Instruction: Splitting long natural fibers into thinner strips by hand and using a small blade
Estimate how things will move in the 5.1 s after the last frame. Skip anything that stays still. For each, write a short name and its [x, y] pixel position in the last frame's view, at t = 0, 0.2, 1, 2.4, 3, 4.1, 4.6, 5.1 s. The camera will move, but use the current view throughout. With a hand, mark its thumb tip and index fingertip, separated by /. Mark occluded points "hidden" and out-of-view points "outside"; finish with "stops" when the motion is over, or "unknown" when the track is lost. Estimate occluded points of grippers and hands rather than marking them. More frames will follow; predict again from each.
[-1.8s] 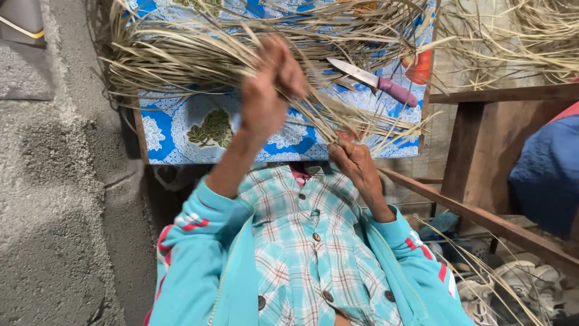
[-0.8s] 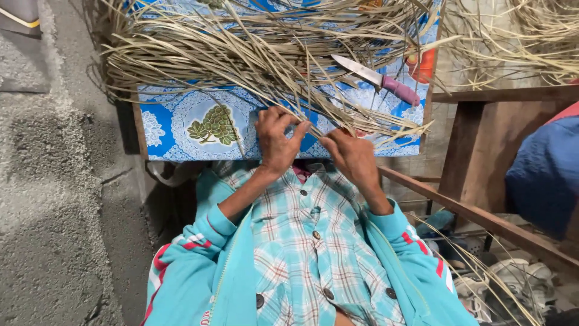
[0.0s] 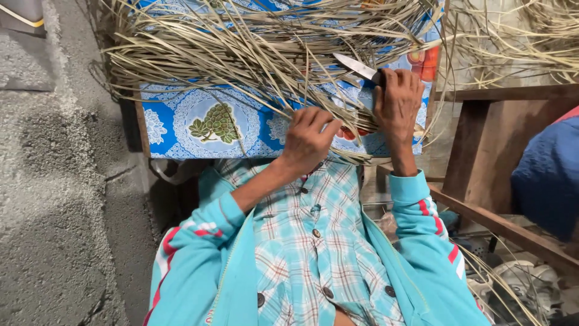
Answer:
small knife with purple handle: [376, 77] [379, 80] [377, 92] [361, 112] [367, 112] [369, 115] [371, 111] [372, 104]
long dried fiber strip: hidden [355, 109] [363, 98] [357, 106] [364, 106] [367, 107] [366, 106] [364, 102]
left hand: [336, 124]/[336, 127] [337, 115]/[341, 115] [359, 101]/[361, 100] [352, 103]/[353, 109] [355, 102]/[359, 109] [361, 112]/[365, 115] [362, 106]/[362, 110] [361, 107]/[364, 113]
right hand: [378, 85]/[383, 74] [382, 89]/[385, 83] [364, 102]/[371, 96] [365, 104]/[359, 125] [370, 106]/[363, 124] [372, 106]/[364, 126] [377, 105]/[366, 126] [373, 97]/[365, 114]

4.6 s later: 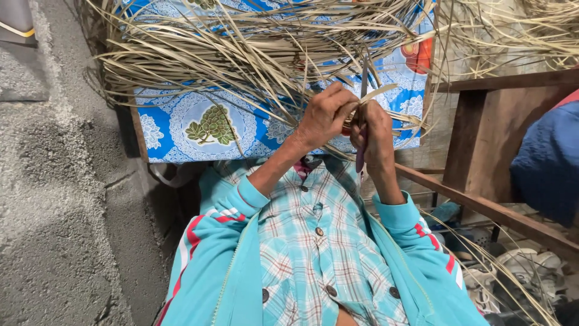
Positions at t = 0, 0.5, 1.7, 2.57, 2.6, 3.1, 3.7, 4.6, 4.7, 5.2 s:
small knife with purple handle: [363, 107] [364, 100] [367, 109] [362, 119] [362, 119] [368, 97] [373, 84] stops
long dried fiber strip: [358, 102] [357, 98] [362, 108] [360, 108] [361, 108] [328, 79] [340, 100] [347, 100] stops
left hand: [354, 102]/[355, 106] [353, 103]/[356, 109] [362, 110]/[365, 110] [361, 114]/[358, 122] [360, 114]/[358, 122] [340, 90]/[341, 92] [343, 104]/[343, 107] [341, 99]/[339, 101] stops
right hand: [369, 101]/[359, 122] [365, 93]/[358, 110] [369, 103]/[361, 118] [370, 106]/[360, 128] [371, 107]/[359, 128] [363, 92]/[373, 104] [362, 84]/[366, 75] [352, 100]/[350, 103] [352, 100]/[350, 104] [354, 105]/[353, 104]

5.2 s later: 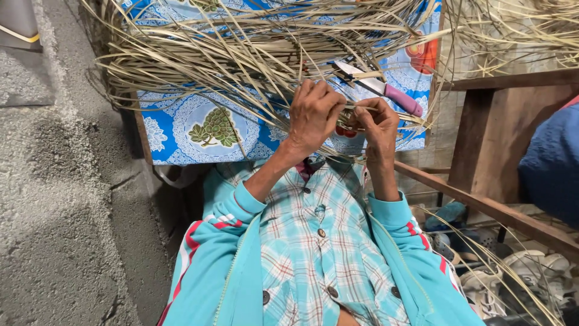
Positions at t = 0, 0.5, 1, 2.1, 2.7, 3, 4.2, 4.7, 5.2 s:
long dried fiber strip: [350, 106] [357, 106] [356, 108] [328, 118] [311, 106] [294, 102] [268, 99] [262, 98] [236, 111]
left hand: [341, 103]/[342, 104] [345, 104]/[348, 106] [348, 103]/[352, 107] [330, 122]/[331, 128] [247, 129]/[245, 135] [215, 132]/[212, 139] [133, 129]/[142, 141] [122, 131]/[125, 144] [89, 123]/[100, 132]
right hand: [355, 109]/[355, 107] [391, 101]/[391, 107] [377, 100]/[345, 115] [342, 103]/[334, 104] [437, 56]/[420, 60] [419, 46]/[404, 54] [422, 49]/[411, 58] [427, 49]/[417, 59] [427, 48]/[417, 55]

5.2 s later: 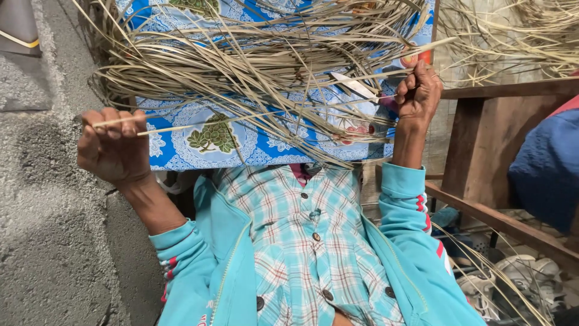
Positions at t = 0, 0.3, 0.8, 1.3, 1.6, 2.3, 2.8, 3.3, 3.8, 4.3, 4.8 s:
long dried fiber strip: [237, 119] [188, 76] [267, 115] [272, 125] [273, 122] [273, 120] [275, 124] [275, 124] [285, 120] [290, 119] [298, 121]
partly woven bunch of dried fiber strips: [317, 122] [317, 122] [317, 122] [296, 126] [297, 133] [292, 126] [291, 110] [288, 107] [293, 111] [290, 109] [288, 104]
left hand: [91, 130]/[102, 139] [219, 133]/[222, 127] [294, 138]/[294, 141] [288, 142]/[286, 141] [292, 138]/[291, 138] [289, 138]/[287, 134] [287, 135]/[290, 128] [290, 132]/[289, 130] [291, 132]/[289, 133] [292, 130]/[291, 131] [293, 127]/[291, 130]
right hand: [421, 60]/[412, 67] [479, 41]/[556, 2] [296, 141]/[294, 131] [296, 138]/[302, 135] [298, 134]/[302, 132] [294, 137]/[292, 131] [293, 140]/[296, 135] [293, 140]/[294, 137] [306, 134]/[310, 136] [305, 135]/[303, 132] [302, 135]/[304, 135]

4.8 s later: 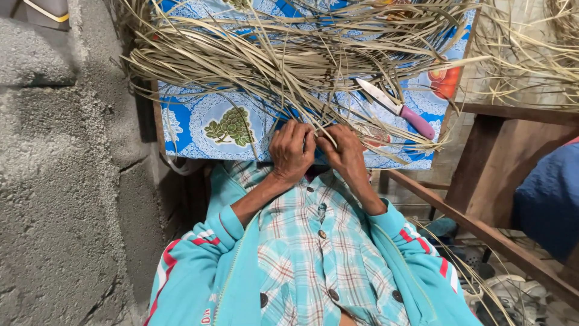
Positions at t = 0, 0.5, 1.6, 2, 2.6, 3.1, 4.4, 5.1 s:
long dried fiber strip: [317, 126] [318, 121] [321, 122] [340, 130] [368, 125] [338, 141] [284, 99] hidden
left hand: [312, 131]/[309, 134] [321, 130]/[313, 132] [313, 131]/[312, 129] [315, 131]/[316, 131] [313, 129]/[311, 131] [317, 130]/[317, 129] [263, 57]/[276, 76] [311, 127]/[310, 126]
right hand: [319, 139]/[321, 140] [318, 133]/[318, 138] [316, 135]/[317, 135] [348, 156]/[348, 154] [455, 124]/[463, 131] [317, 151]/[325, 138] [329, 140]/[335, 158] [316, 134]/[322, 126]

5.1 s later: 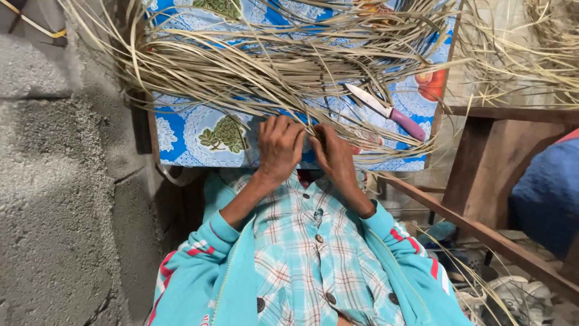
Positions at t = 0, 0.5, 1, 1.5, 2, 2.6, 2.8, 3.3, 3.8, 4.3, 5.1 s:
partly woven bunch of dried fiber strips: [308, 122] [305, 124] [306, 121] [302, 122] [306, 123] [307, 122] [306, 122] [309, 123] [315, 123] [317, 126] [328, 131]
left hand: [302, 132]/[301, 130] [298, 131]/[300, 134] [299, 130]/[301, 132] [299, 131]/[303, 133] [301, 128]/[297, 135] [303, 127]/[302, 128] [303, 126]/[303, 129] [300, 127]/[301, 135] [311, 130]/[307, 135] [168, 21]/[165, 19] [333, 92]/[339, 92]
right hand: [307, 138]/[313, 131] [310, 137]/[312, 133] [307, 138]/[312, 139] [304, 132]/[304, 139] [306, 154]/[298, 147] [300, 153]/[303, 152] [309, 157]/[321, 161] [446, 121]/[457, 133] [316, 145]/[321, 133] [315, 146]/[317, 136] [340, 119]/[339, 118]

